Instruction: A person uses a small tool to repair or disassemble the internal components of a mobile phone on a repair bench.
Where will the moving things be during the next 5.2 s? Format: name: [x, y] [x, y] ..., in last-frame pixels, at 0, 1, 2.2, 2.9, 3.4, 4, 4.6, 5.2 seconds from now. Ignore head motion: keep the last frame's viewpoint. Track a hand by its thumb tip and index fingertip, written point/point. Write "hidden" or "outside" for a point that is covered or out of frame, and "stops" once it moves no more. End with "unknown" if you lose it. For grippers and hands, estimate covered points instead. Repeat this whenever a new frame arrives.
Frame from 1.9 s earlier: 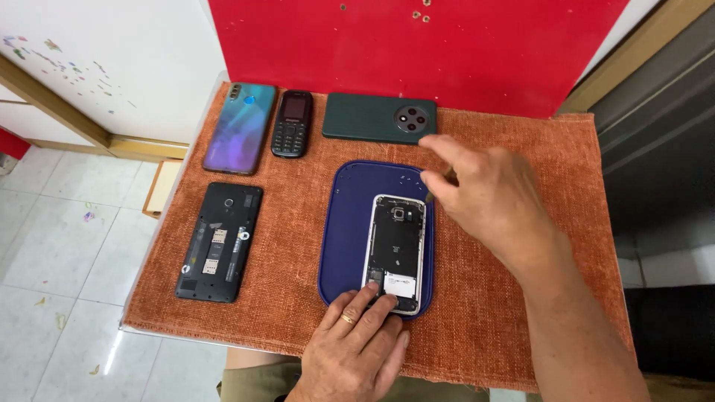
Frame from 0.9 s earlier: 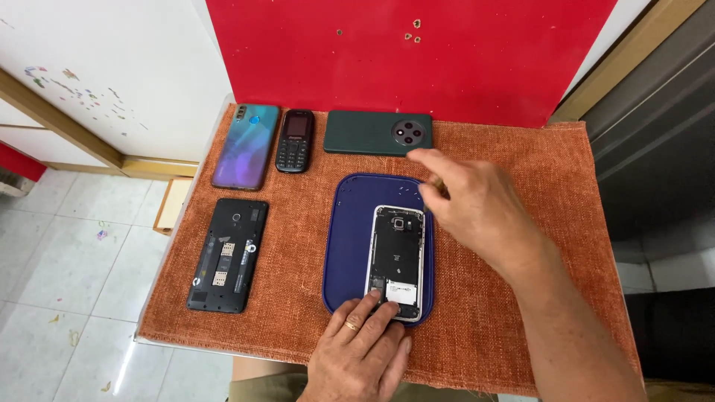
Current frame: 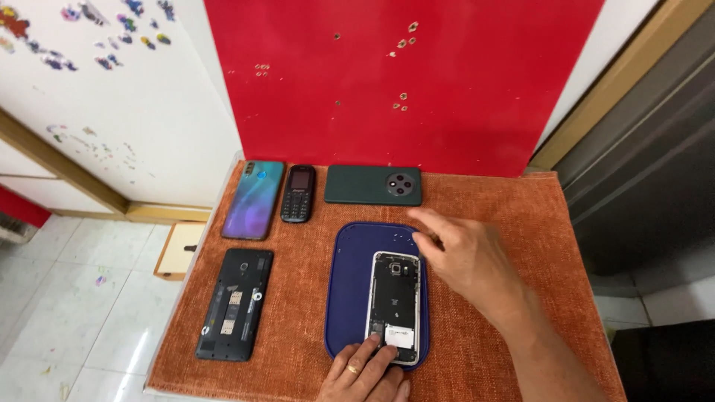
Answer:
left hand: [407, 374]/[400, 371] [401, 372]/[398, 371] [409, 379]/[402, 369] [409, 377]/[402, 365] [403, 378]/[397, 367] [409, 365]/[401, 339] stops
right hand: [416, 242]/[408, 214] [418, 245]/[397, 205] [424, 243]/[408, 201] [424, 240]/[408, 201] [428, 233]/[416, 202] [411, 236]/[404, 208] [412, 234]/[398, 204] [403, 231]/[405, 205]

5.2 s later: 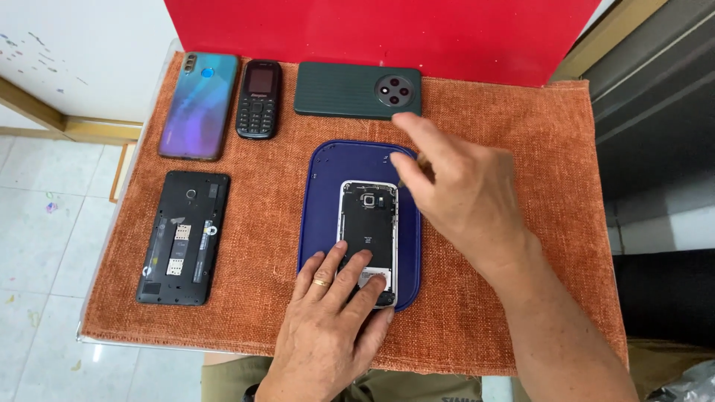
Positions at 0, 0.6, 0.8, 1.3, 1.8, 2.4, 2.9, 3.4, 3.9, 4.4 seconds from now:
small gold-handled tool: [420, 165] [417, 166] [417, 169] [420, 162] [410, 167] [414, 167] [423, 169] [424, 165] [456, 140] [446, 136]
left hand: [390, 308]/[383, 283] [389, 310]/[382, 283] [389, 311]/[383, 284] [389, 311]/[382, 285] [387, 310]/[381, 287] [372, 301]/[365, 285] [367, 291]/[363, 284] [371, 295]/[367, 290] stops
right hand: [394, 153]/[399, 117] [398, 161]/[393, 119] [410, 164]/[382, 122] [402, 162]/[397, 120] [406, 170]/[378, 118] [410, 166]/[389, 116] [415, 160]/[390, 112] [414, 157]/[391, 113] [443, 144]/[441, 83] [429, 137]/[436, 79]

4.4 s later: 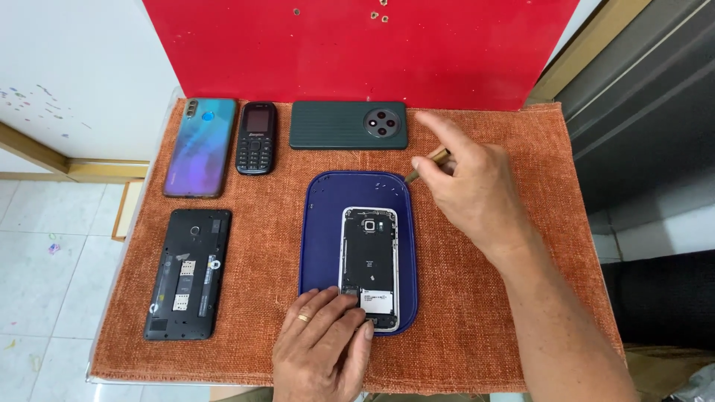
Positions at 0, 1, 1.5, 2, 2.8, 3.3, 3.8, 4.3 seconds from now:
small gold-handled tool: [430, 163] [400, 188] [394, 192] [393, 191] [393, 193] [391, 196] [388, 198] [396, 193]
left hand: [371, 320]/[366, 315] [370, 322]/[364, 315] [370, 322]/[364, 315] [370, 323]/[364, 316] [371, 322]/[364, 315] [371, 321]/[364, 316] [358, 242]/[357, 213] [351, 237]/[351, 207]
right hand: [415, 164]/[416, 112] [388, 192]/[379, 146] [386, 193]/[370, 149] [385, 192]/[370, 149] [389, 194]/[367, 155] [385, 201]/[364, 161] [378, 199]/[363, 157] [380, 193]/[378, 147]

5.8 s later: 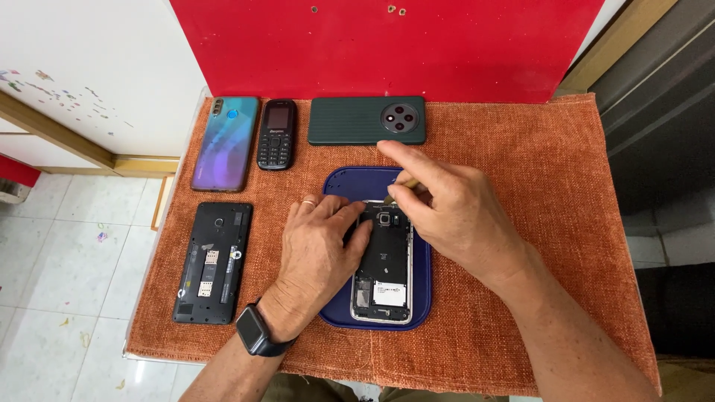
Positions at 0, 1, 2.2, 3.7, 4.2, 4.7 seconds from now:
small gold-handled tool: [404, 188] [414, 186] [414, 187] [401, 193] [397, 191] [393, 179]
left hand: [368, 220]/[361, 203] [373, 217]/[373, 207] [373, 218]/[376, 207] [368, 222]/[368, 215] [368, 223]/[368, 216] [371, 325]/[367, 293]
right hand: [394, 185]/[385, 141] [400, 185]/[400, 131] [397, 184]/[402, 133] [391, 189]/[382, 145] [392, 187]/[373, 143] [373, 184]/[369, 135]

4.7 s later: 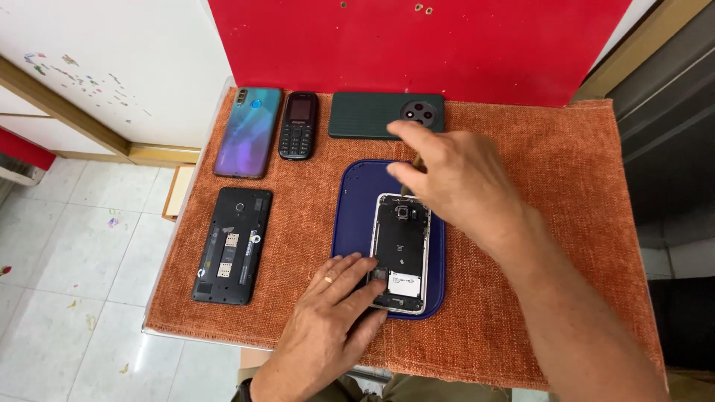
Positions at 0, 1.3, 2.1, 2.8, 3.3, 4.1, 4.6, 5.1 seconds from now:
small gold-handled tool: [413, 171] hidden hidden [421, 174] [426, 209] [434, 274] [421, 279] [419, 279]
left hand: [385, 311]/[383, 281] [389, 312]/[382, 288] [393, 316]/[380, 289] [398, 319]/[381, 295] [396, 320]/[388, 293] [401, 315]/[382, 283] stops
right hand: [393, 175]/[393, 126] [408, 175]/[372, 136] [405, 177]/[369, 132] [414, 169]/[394, 132] [419, 178]/[389, 127] [428, 286]/[415, 237] [417, 286]/[397, 244] [413, 288]/[394, 244]

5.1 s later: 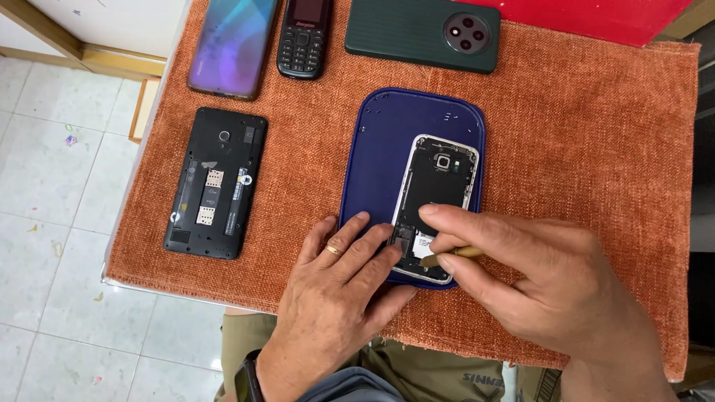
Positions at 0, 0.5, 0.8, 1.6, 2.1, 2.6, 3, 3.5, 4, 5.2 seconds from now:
small gold-handled tool: [458, 255] [457, 254] [451, 255] [456, 252] [457, 251] [470, 248] [463, 251] [461, 252] [463, 254] [471, 240]
left hand: [415, 285]/[399, 249] [414, 285]/[400, 251] [414, 285]/[399, 251] [414, 286]/[406, 251] [413, 287]/[406, 255] [413, 291]/[411, 261] [413, 289]/[409, 258] stops
right hand: [444, 261]/[433, 209] [440, 262]/[431, 210] [446, 268]/[421, 214] [444, 258]/[430, 206] [444, 252]/[429, 207] [457, 249]/[444, 200] [451, 251]/[438, 205] [450, 255]/[438, 206] [450, 257]/[439, 209] [451, 242]/[455, 176]

